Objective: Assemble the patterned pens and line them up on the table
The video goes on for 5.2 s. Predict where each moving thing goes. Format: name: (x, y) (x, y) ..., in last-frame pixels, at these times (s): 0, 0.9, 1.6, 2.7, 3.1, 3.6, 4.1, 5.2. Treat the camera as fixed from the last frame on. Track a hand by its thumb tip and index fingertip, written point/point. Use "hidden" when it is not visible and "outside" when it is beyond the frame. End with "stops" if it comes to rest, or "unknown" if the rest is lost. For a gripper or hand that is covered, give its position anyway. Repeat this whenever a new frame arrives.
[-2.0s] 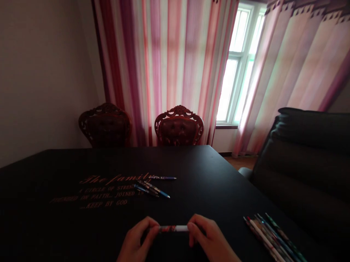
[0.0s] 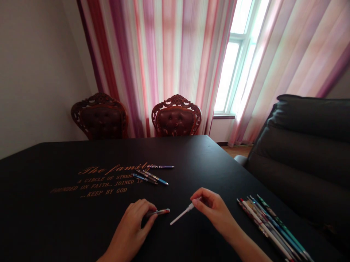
red patterned pen barrel: (160, 213) (156, 209) (157, 211) (157, 212) (153, 200) (148, 202) (155, 206) (156, 206)
white pen grip section: (191, 207) (199, 200) (189, 199) (178, 201) stops
white ink refill: (182, 215) (183, 213) (174, 222) stops
small pen click plunger: hidden (168, 209) (168, 209) (168, 209) (168, 209) (168, 209) (173, 199) hidden
left hand: (157, 215)/(158, 215) (152, 211)/(152, 213) (150, 215)/(152, 216) (153, 214)/(156, 209) (152, 203)/(153, 209) (151, 200)/(154, 203) (156, 208)/(157, 211) (156, 208)/(158, 209)
right hand: (192, 202)/(192, 204) (200, 191)/(200, 197) (195, 199)/(194, 199) (197, 199)/(195, 198) (194, 198)/(192, 199) (174, 208)/(173, 210) (176, 202)/(174, 205) (170, 209)/(169, 209)

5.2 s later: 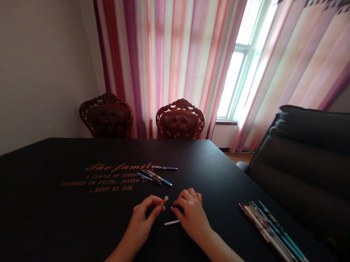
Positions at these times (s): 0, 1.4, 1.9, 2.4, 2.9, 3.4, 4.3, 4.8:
red patterned pen barrel: (162, 204) (163, 205) (163, 206) (163, 205) (168, 212) (165, 203) (170, 213) (167, 208)
white ink refill: (176, 222) (176, 222) (179, 221) (184, 203) (181, 208) (171, 196) (180, 207) (175, 201)
small metal spring: (193, 211) (193, 211) (193, 211) (193, 211) hidden hidden (189, 201) (181, 195)
left hand: (163, 205)/(164, 207) (164, 207)/(166, 208) (163, 207)/(165, 207) (162, 208)/(164, 207) (167, 213)/(170, 213) (165, 207)/(165, 208) (170, 216)/(172, 217) (167, 210)/(169, 213)
right hand: (175, 208)/(173, 208) (188, 200)/(185, 201) (191, 218)/(189, 221) (196, 205)/(196, 209) (191, 203)/(190, 196) (195, 211)/(193, 214) (193, 199)/(191, 198) (194, 197)/(191, 193)

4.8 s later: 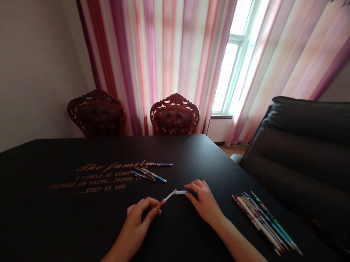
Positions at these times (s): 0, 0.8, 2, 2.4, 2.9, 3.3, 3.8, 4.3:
red patterned pen barrel: (160, 205) (158, 206) (159, 207) (160, 208) (163, 211) stops
white pen grip section: (182, 192) (187, 190) (186, 191) (185, 194) (177, 202) (176, 204) stops
left hand: (159, 207)/(162, 210) (158, 209)/(161, 208) (158, 210)/(161, 210) (158, 212)/(161, 211) (160, 214)/(164, 213) (161, 215)/(165, 215) stops
right hand: (188, 192)/(185, 188) (194, 188)/(192, 188) (194, 190)/(191, 189) (192, 192)/(190, 191) (185, 202)/(181, 201) (182, 203)/(181, 203) (183, 201)/(184, 208) (182, 199)/(187, 212)

